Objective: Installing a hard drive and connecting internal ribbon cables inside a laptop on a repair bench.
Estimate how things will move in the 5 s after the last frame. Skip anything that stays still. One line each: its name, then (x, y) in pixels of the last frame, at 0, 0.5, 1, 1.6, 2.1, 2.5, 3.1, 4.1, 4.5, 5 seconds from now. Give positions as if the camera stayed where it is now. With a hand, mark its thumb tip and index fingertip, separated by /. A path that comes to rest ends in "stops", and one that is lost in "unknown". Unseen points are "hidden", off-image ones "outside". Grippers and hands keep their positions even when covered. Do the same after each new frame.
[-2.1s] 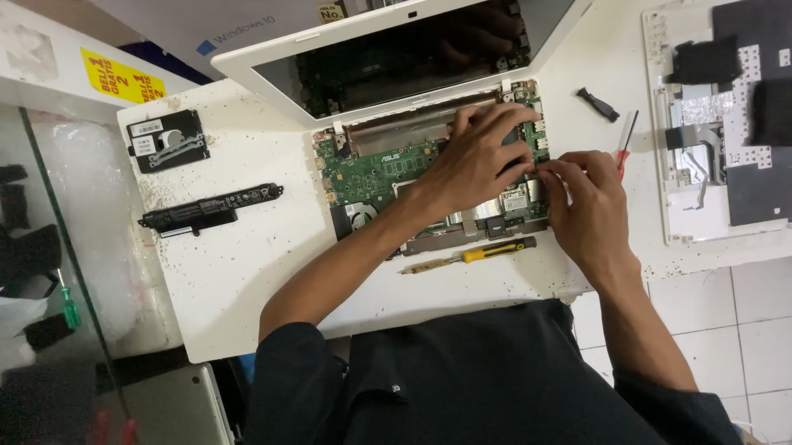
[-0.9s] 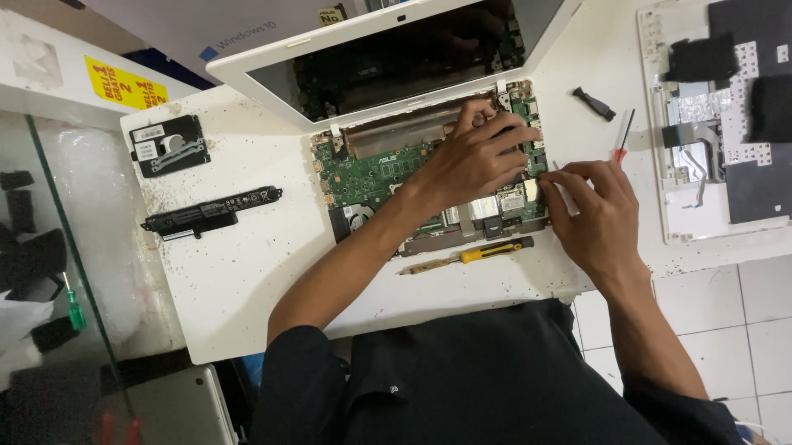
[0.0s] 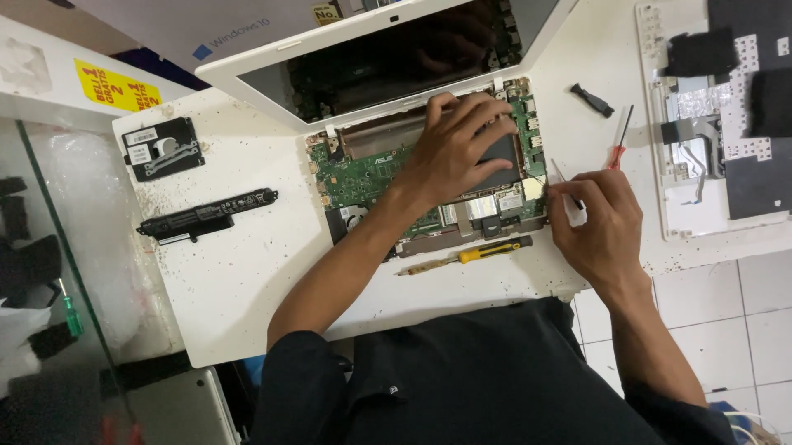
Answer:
left hand: (513, 162)/(511, 131) (497, 130)/(494, 120) (494, 127)/(501, 113) (469, 130)/(500, 121) (487, 128)/(501, 121) (493, 129)/(490, 97) (492, 131)/(487, 100) (487, 129)/(488, 100) (521, 172)/(521, 162) (505, 171)/(528, 167)
right hand: (556, 188)/(556, 188) (549, 202)/(553, 205) (544, 208)/(547, 216) (555, 190)/(562, 197) (546, 205)/(548, 208) (545, 205)/(554, 210) (547, 204)/(556, 208) (559, 194)/(570, 206) (561, 181)/(575, 186) (557, 185)/(571, 181)

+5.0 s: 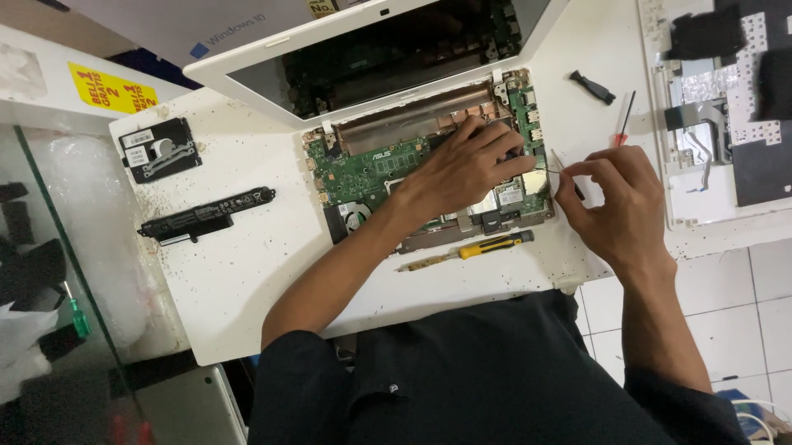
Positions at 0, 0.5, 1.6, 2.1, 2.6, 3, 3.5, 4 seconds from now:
thin black antenna wire: (540, 169) (528, 171) (523, 173) (528, 174) (522, 173) stops
left hand: (505, 163)/(528, 158) (501, 164)/(525, 168) (516, 183)/(523, 178) (524, 185)/(523, 178) (519, 173)/(521, 174) (516, 172)/(518, 175) (518, 171)/(518, 174) (515, 172)/(529, 163)
right hand: (558, 176)/(573, 171) (527, 180)/(535, 168) (524, 172)/(537, 171) (531, 171)/(544, 167) (529, 182)/(528, 181) (531, 188)/(525, 181) (531, 178)/(525, 174) (524, 178)/(525, 171)

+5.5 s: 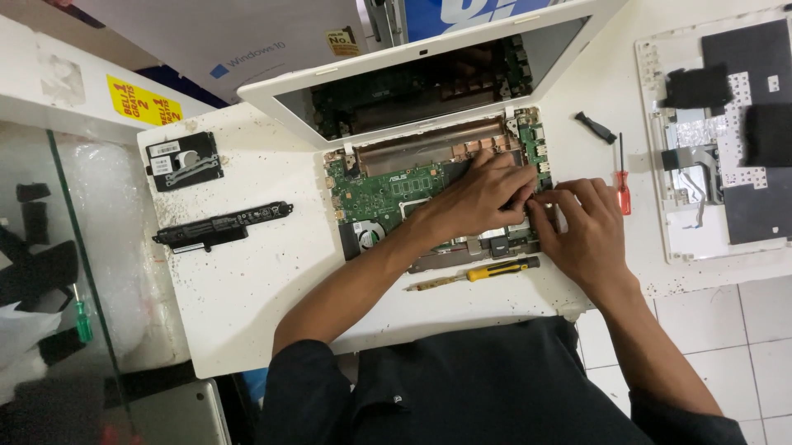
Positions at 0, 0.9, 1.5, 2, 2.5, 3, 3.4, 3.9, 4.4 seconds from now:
right hand: (532, 201)/(537, 197) (536, 207)/(537, 204) (564, 195)/(558, 189) (552, 207)/(540, 203) (550, 211)/(542, 203) (551, 207)/(539, 199) (560, 202)/(541, 198) (548, 209)/(539, 203) (565, 198)/(543, 200)

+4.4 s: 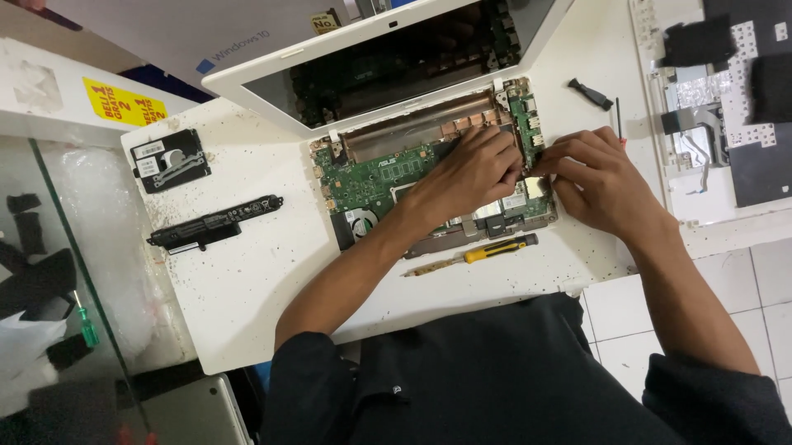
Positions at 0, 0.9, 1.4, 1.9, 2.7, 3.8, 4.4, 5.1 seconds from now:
left hand: (513, 173)/(509, 174) (482, 173)/(501, 184) (501, 191)/(505, 189) (497, 198)/(516, 177) (510, 185)/(525, 175) (508, 177)/(523, 177) (512, 175)/(522, 164) (509, 174)/(526, 174)
right hand: (561, 170)/(538, 174) (535, 172)/(530, 166) (536, 157)/(518, 149) (543, 154)/(518, 145) (530, 173)/(520, 152) (536, 177)/(523, 155) (535, 185)/(527, 157) (538, 178)/(529, 157)

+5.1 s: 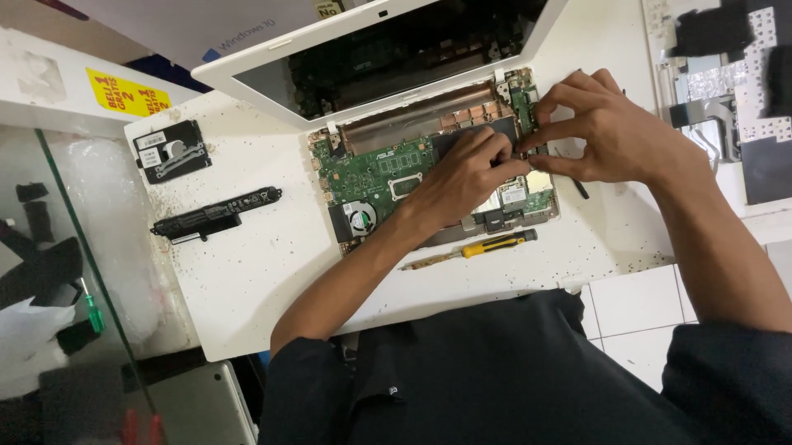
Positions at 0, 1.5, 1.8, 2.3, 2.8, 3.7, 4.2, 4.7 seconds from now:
thin black antenna wire: (523, 158) (532, 170) (525, 174) (525, 166) (536, 169) (514, 170) (507, 170) (533, 169)
left hand: (507, 167)/(523, 167) (504, 162)/(537, 158) (513, 166)/(521, 169) (505, 157)/(528, 163) (506, 162)/(534, 158) (503, 176)/(512, 171) (506, 170)/(516, 162) (524, 170)/(527, 166)
right hand: (537, 171)/(527, 150) (537, 176)/(546, 167) (526, 181)/(528, 179) (529, 174)/(529, 171) (546, 176)/(547, 162) (519, 162)/(518, 170) (507, 172)/(517, 167) (540, 177)/(540, 166)

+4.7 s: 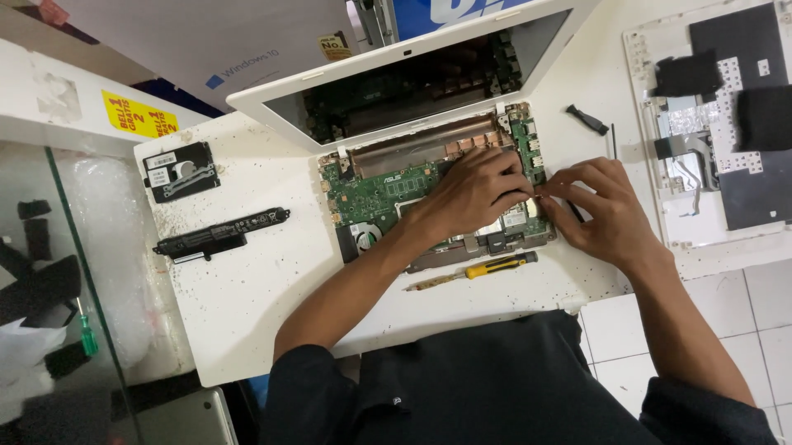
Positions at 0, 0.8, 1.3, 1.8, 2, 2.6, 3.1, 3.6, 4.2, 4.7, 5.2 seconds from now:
left hand: (526, 196)/(528, 193) (526, 196)/(526, 193) (525, 195)/(523, 191) (524, 197)/(518, 195) (521, 196)/(521, 194) (523, 194)/(514, 197) (525, 195)/(518, 194) (521, 194)/(513, 198) (518, 192)/(512, 192) (513, 190)/(509, 187) (504, 194)/(499, 191)

